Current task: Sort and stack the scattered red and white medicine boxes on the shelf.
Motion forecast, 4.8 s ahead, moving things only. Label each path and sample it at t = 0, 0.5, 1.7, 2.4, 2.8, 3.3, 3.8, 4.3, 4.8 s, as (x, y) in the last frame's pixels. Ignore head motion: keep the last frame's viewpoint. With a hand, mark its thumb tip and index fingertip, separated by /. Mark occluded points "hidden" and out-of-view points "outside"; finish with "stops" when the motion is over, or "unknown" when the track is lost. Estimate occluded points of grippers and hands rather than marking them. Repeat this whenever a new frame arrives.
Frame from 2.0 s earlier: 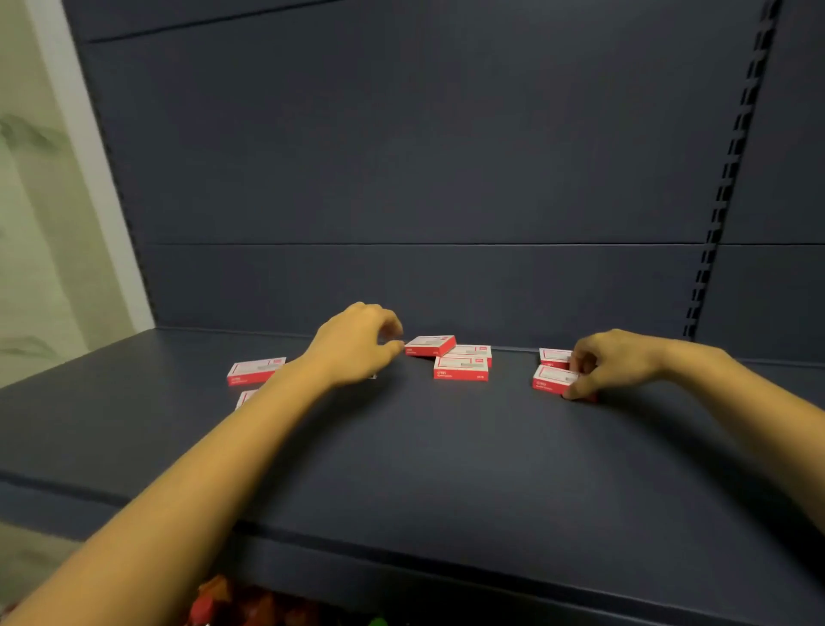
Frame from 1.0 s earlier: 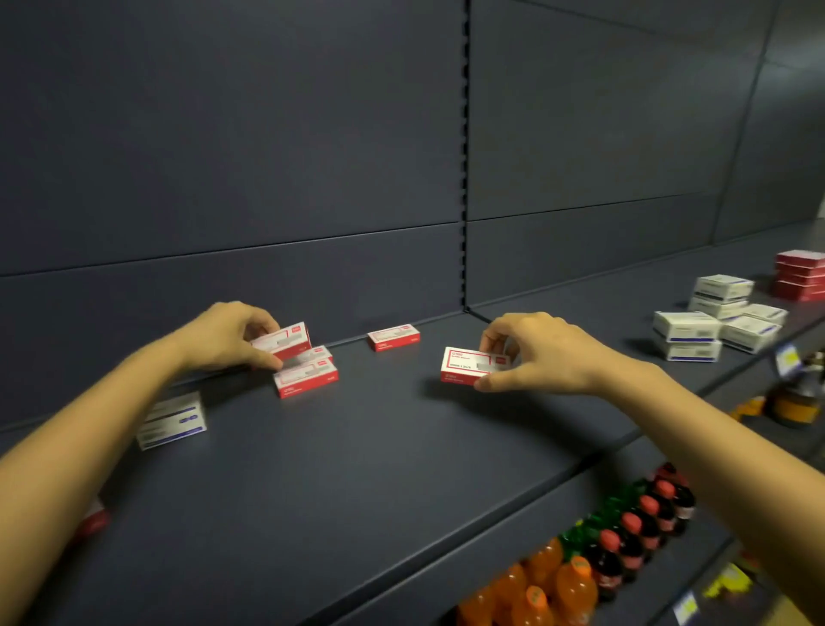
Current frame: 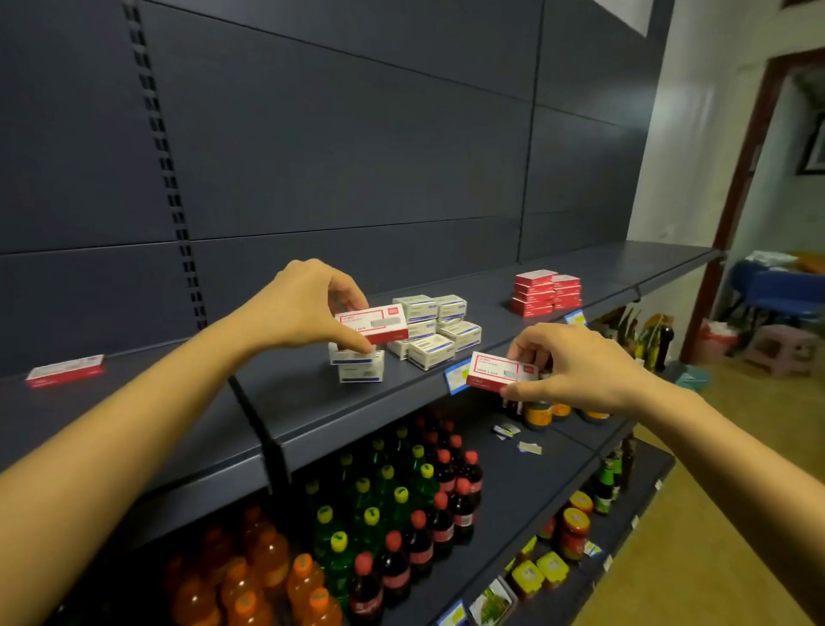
red and white box: (500, 373) (574, 326) (575, 266) (567, 274) stops
red and white box: (373, 324) (472, 275) (537, 272) hidden hidden hidden hidden hidden hidden
left hand: (378, 347)/(369, 315) (479, 287)/(467, 267) (547, 274)/(530, 267) (494, 265)/(469, 266) (388, 349)/(341, 361) (31, 550)/outside outside outside outside
right hand: (496, 391)/(508, 361) (573, 339)/(580, 320) (579, 273)/(570, 264) (539, 266)/(517, 249) (438, 312)/(409, 301) (173, 430)/(129, 423) (49, 388)/(31, 387) (67, 375)/(89, 356) (53, 373)/(76, 346)

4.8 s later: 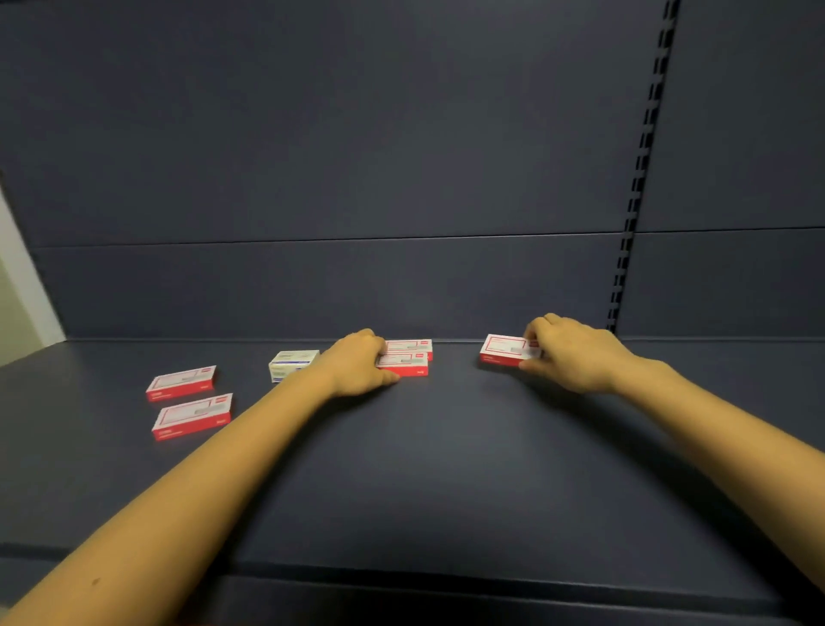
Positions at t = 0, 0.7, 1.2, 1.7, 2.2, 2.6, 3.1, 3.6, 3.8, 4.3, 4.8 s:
red and white box: (404, 365) (477, 346) outside outside outside outside outside stops
red and white box: (509, 351) (607, 392) outside hidden hidden outside outside outside stops
left hand: (398, 374)/(383, 356) (469, 356)/(465, 331) outside outside outside outside outside outside outside outside outside
right hand: (515, 357)/(526, 333) (615, 406)/(632, 367) outside unknown

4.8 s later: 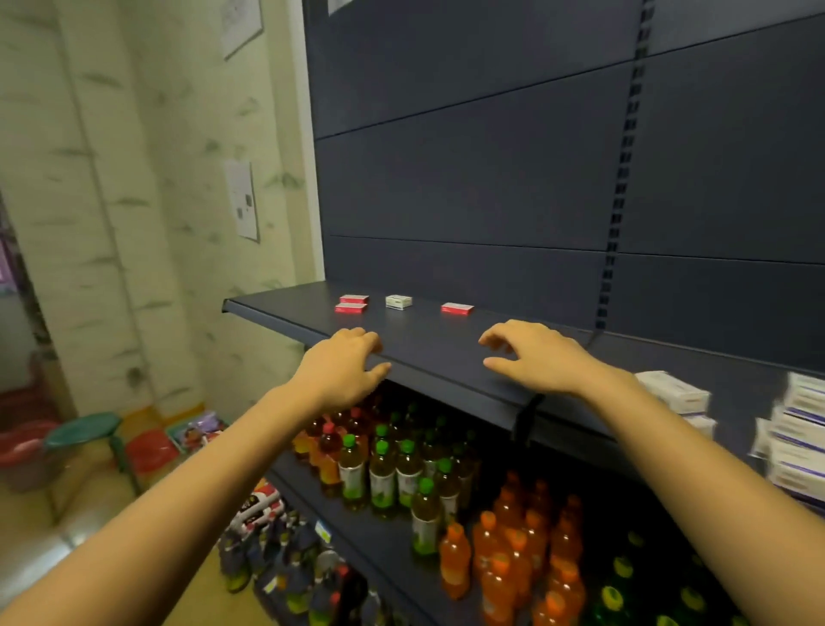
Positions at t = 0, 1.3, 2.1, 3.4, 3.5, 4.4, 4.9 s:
red and white box: (349, 308) (349, 308) (378, 295) (741, 356) (746, 349) outside outside
white and blue box: (398, 301) (399, 301) (422, 309) outside outside outside outside
left hand: (394, 355)/(384, 338) (328, 303)/(328, 298) (376, 300)/(387, 291) (735, 371)/(756, 340) (746, 367)/(763, 333) outside outside
right hand: (480, 356)/(475, 337) (392, 304)/(408, 299) (406, 311)/(428, 306) outside outside outside unknown

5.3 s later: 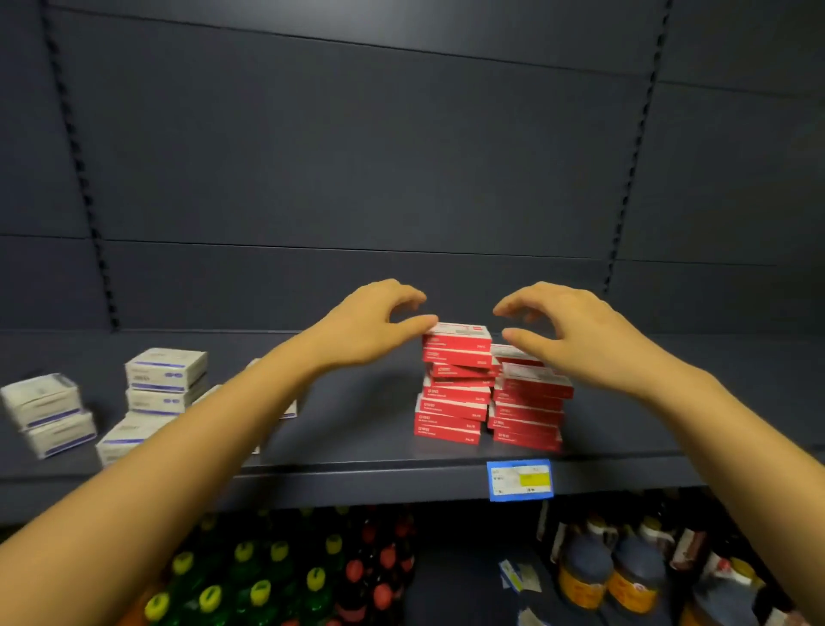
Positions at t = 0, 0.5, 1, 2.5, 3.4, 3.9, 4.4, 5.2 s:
red and white box: outside outside outside outside outside outside outside (385, 302)
red and white box: outside outside outside outside outside outside (116, 539) (571, 406)
left hand: (433, 316)/(428, 288) outside outside outside outside outside outside/(10, 423) (400, 317)/(415, 285)
right hand: (499, 329)/(487, 306) (161, 341)/(153, 318) outside outside outside outside outside/(112, 509) (535, 423)/(580, 385)

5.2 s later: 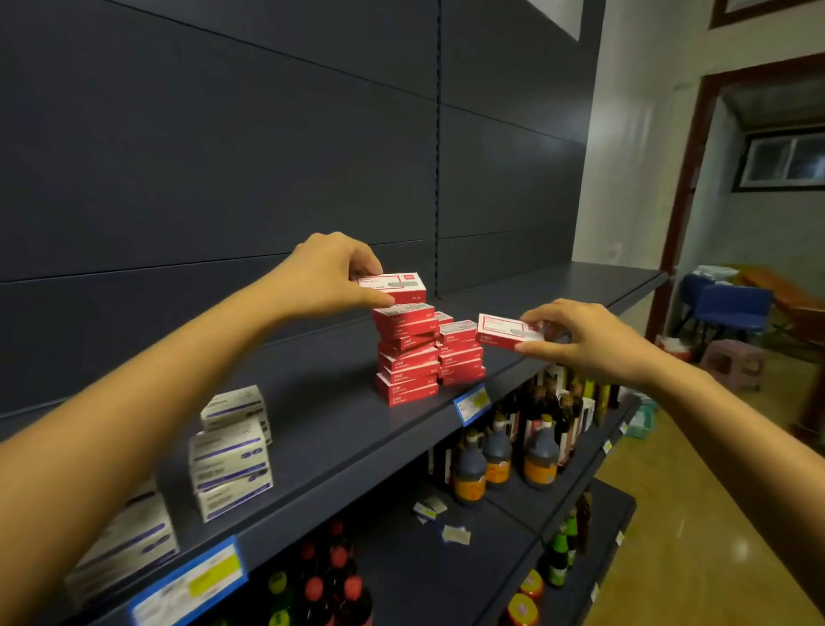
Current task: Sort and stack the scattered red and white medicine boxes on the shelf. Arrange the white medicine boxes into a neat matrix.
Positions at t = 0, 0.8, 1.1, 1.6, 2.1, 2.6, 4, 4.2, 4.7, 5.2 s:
red and white box: (393, 288) (471, 268) (491, 293) (486, 308) (485, 308) hidden hidden hidden hidden hidden
red and white box: (509, 332) (417, 317) (417, 315) (418, 312) (418, 312) hidden hidden hidden hidden hidden
white and blue box: (228, 452) (228, 452) (228, 452) (228, 452) (228, 452) (228, 452) (171, 385) (156, 384) (101, 370) (101, 370)
white and blue box: (113, 444) (113, 444) (113, 444) (113, 444) (113, 444) (113, 444) (97, 418) (103, 415) (76, 393) (76, 393)
left hand: (397, 300)/(385, 273) (447, 283)/(429, 270) (469, 306)/(450, 295) (464, 309)/(443, 302) (303, 282)/(277, 286) (112, 421)/(108, 405) (91, 433)/(80, 410) (98, 430)/(90, 407) (44, 383)/(57, 381) (95, 497)/(94, 463)
right hand: (512, 344)/(514, 315) (437, 315)/(428, 304) (462, 286)/(448, 276) (461, 277)/(446, 269) (417, 263)/(383, 255) (223, 366)/(199, 362) (188, 402)/(192, 384) (175, 403)/(179, 383) (202, 355)/(186, 353) (234, 427)/(217, 402)

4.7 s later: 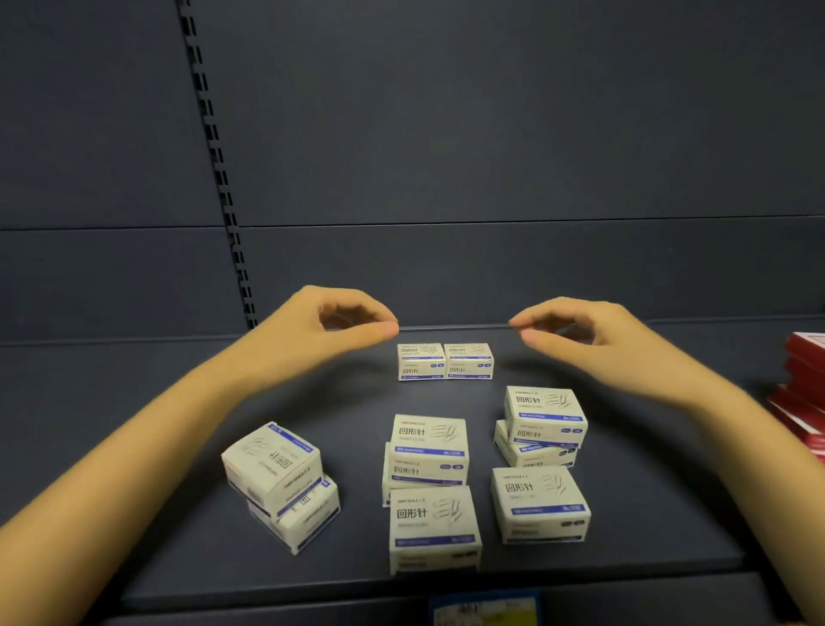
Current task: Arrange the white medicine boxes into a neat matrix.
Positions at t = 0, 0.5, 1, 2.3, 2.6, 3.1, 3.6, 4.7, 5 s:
white and blue box: (429, 445) (430, 448) (417, 369) (425, 375) stops
white and blue box: (545, 414) (546, 413) (489, 364) (476, 375) stops
white and blue box: (412, 481) (412, 481) (412, 481) (412, 481) (412, 481) (418, 462) (425, 413) (430, 405) (430, 405)
white and blue box: (532, 449) (532, 449) (532, 449) (532, 449) (532, 449) (527, 437) (488, 408) stops
white and blue box: (434, 527) (434, 527) (434, 527) (434, 527) (434, 527) (434, 527) (434, 527) (434, 500) (429, 449)
white and blue box: (540, 503) (540, 503) (540, 503) (540, 503) (540, 503) (540, 503) (540, 503) (525, 485) (498, 446)
left hand: (399, 332)/(404, 330) (423, 472)/(420, 425) (413, 380)/(405, 357) (404, 352)/(401, 354) (408, 485)/(416, 439) (398, 476)/(402, 438) (410, 414)/(410, 392) (434, 528)/(427, 465) (431, 465)/(418, 427)
right hand: (521, 335)/(505, 328) (555, 447)/(533, 401) (488, 380)/(486, 349) (494, 371)/(493, 360) (540, 425)/(517, 401) (539, 458)/(514, 415) (499, 425)/(494, 394) (544, 510)/(519, 462) (515, 472)/(501, 426)

